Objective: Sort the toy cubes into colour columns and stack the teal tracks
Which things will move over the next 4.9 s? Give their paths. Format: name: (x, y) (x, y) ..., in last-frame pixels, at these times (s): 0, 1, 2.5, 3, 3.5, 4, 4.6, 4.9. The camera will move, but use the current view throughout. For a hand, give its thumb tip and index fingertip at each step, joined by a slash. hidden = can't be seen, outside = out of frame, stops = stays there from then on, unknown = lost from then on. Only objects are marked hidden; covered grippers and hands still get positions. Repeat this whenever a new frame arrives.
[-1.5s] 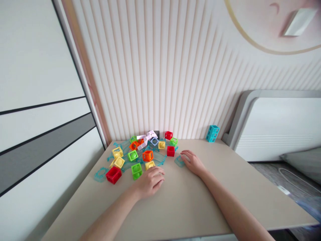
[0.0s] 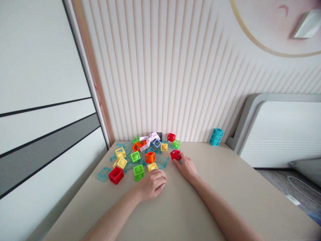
red toy cube: (176, 155) (167, 167) (162, 162) (162, 162) (162, 163) (162, 163) (158, 158) (159, 162)
red toy cube: (171, 137) (171, 137) (172, 138) (173, 136) (172, 136) (174, 135) (172, 155) (170, 160)
left hand: (164, 184)/(166, 186) (164, 184)/(170, 169) (161, 179)/(164, 161) (161, 180)/(164, 162) (162, 180)/(164, 162) (161, 180)/(164, 162) (155, 166)/(154, 152) (157, 170)/(157, 153)
right hand: (175, 159)/(177, 158) (170, 176)/(167, 167) (172, 141)/(173, 138) (172, 139)/(174, 136) (173, 140)/(172, 137) (174, 139)/(173, 136) (172, 161)/(170, 156) (171, 166)/(168, 162)

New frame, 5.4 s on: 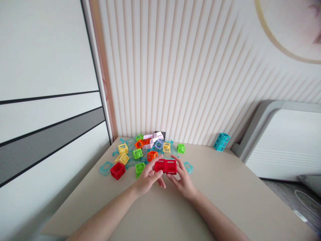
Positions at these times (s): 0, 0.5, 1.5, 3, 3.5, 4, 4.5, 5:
red toy cube: (160, 166) (160, 167) (160, 165) (161, 172) (162, 172) (164, 169) (157, 176) (158, 174)
red toy cube: (171, 167) (171, 170) (171, 166) (173, 173) (173, 173) (176, 172) (170, 178) (170, 176)
left hand: (163, 171)/(162, 154) (162, 167)/(154, 150) (160, 165)/(158, 152) (167, 181)/(165, 164) (166, 180)/(166, 165) (158, 181)/(159, 161) (116, 184)/(116, 172) (122, 177)/(123, 170)
right hand: (169, 174)/(166, 169) (171, 173)/(164, 173) (172, 172)/(166, 166) (169, 181)/(163, 176) (169, 181)/(164, 179) (169, 179)/(166, 172) (165, 186)/(163, 184) (166, 185)/(164, 182)

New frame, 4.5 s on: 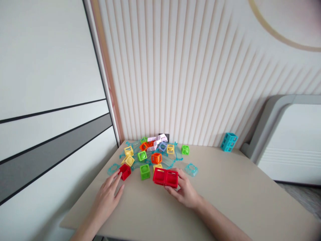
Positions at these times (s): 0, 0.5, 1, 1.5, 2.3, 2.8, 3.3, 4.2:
red toy cube: (160, 177) (161, 175) (160, 176) (158, 177) (163, 169) (172, 161) (172, 163) (170, 167)
red toy cube: (172, 179) (172, 177) (171, 178) (170, 178) (174, 173) (183, 165) (183, 167) (181, 169)
red toy cube: (125, 171) (126, 171) (129, 172) (129, 179) (141, 163) (157, 162) (156, 162) (158, 166)
left hand: (122, 184)/(122, 173) (128, 177)/(128, 171) (128, 177)/(130, 176) (124, 186)/(130, 179) (143, 166)/(145, 161) (160, 166)/(162, 159) (158, 167)/(160, 160) (162, 170)/(166, 164)
right hand: (167, 186)/(165, 184) (168, 185)/(167, 183) (167, 186)/(167, 185) (167, 187)/(166, 186) (168, 178)/(165, 173) (177, 165)/(174, 160) (178, 167)/(173, 162) (176, 170)/(171, 166)

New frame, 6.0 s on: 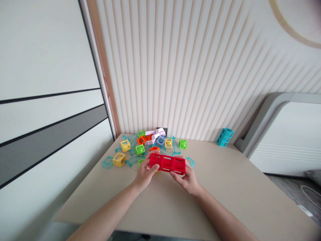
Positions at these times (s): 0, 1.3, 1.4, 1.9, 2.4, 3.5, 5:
left hand: (158, 164)/(162, 160) (165, 174)/(166, 166) (165, 174)/(166, 166) (165, 176)/(165, 167) (164, 175)/(165, 167) (162, 170)/(162, 157) (163, 172)/(164, 160)
right hand: (172, 171)/(169, 168) (173, 173)/(170, 170) (173, 174)/(171, 170) (173, 174)/(171, 169) (174, 177)/(170, 175) (173, 179)/(170, 171) (173, 173)/(168, 170)

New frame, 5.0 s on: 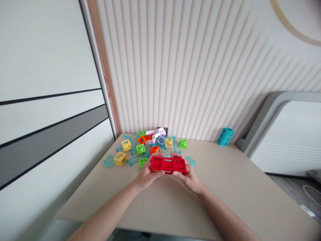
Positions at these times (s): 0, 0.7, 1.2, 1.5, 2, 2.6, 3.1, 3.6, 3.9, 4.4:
left hand: (164, 171)/(164, 160) (162, 166)/(164, 158) (164, 170)/(163, 156) (164, 171)/(162, 154) (164, 168)/(163, 155) (163, 167)/(161, 152) (164, 170)/(164, 158) (164, 167)/(165, 160) (164, 168)/(160, 151) (163, 168)/(160, 151)
right hand: (174, 173)/(168, 169) (173, 170)/(168, 165) (173, 172)/(169, 167) (173, 173)/(169, 168) (176, 168)/(170, 163) (174, 169)/(168, 164) (177, 165)/(170, 162) (176, 165)/(170, 163) (175, 167)/(169, 163) (174, 170)/(169, 166)

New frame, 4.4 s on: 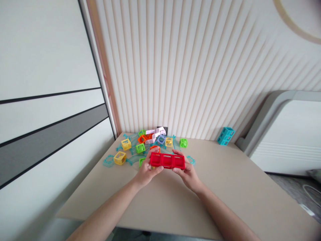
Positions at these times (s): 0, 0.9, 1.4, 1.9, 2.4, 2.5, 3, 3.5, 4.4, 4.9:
red toy cube: (167, 161) (168, 159) (169, 159) (171, 157) (173, 157) (173, 156) (176, 158) (201, 145) (218, 146) (229, 145)
red toy cube: (179, 162) (179, 159) (180, 158) (182, 154) (184, 154) (184, 153) (183, 150) (208, 141) (220, 141) (231, 141)
red toy cube: (156, 159) (157, 159) (158, 159) (160, 160) (163, 160) (163, 159) (169, 166) (194, 151) (215, 151) (226, 150)
left hand: (163, 166)/(160, 150) (163, 165)/(164, 161) (159, 161)/(164, 155) (164, 169)/(167, 157) (164, 165)/(167, 161) (164, 166)/(167, 161) (168, 179)/(174, 172) (168, 184)/(176, 179) (167, 188)/(176, 186) (167, 190)/(175, 188)
right hand: (173, 168)/(169, 165) (174, 167)/(170, 161) (180, 160)/(173, 157) (179, 159)/(178, 154) (185, 156)/(183, 151) (185, 156)/(182, 151) (186, 154)/(186, 145) (204, 143)/(211, 135) (212, 150)/(228, 145) (224, 149)/(233, 147)

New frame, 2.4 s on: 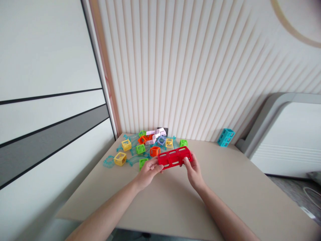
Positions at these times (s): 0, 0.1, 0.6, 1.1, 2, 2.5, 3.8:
red toy cube: (174, 158) (174, 157) (176, 159) (201, 147) (218, 147) (229, 147) (235, 147)
red toy cube: (185, 155) (185, 155) (183, 151) (208, 142) (220, 142) (231, 142) (238, 142)
red toy cube: (163, 161) (164, 160) (169, 167) (194, 152) (215, 152) (226, 151) (232, 151)
left hand: (164, 166)/(167, 162) (164, 167)/(168, 162) (168, 180)/(174, 173) (168, 185)/(176, 180) (167, 190)/(176, 187) (167, 191)/(175, 189) (168, 182)/(174, 184)
right hand: (185, 157)/(183, 152) (185, 157)/(182, 152) (186, 155)/(186, 146) (204, 144)/(211, 137) (212, 152)/(228, 147) (224, 150)/(233, 149) (230, 152)/(241, 150)

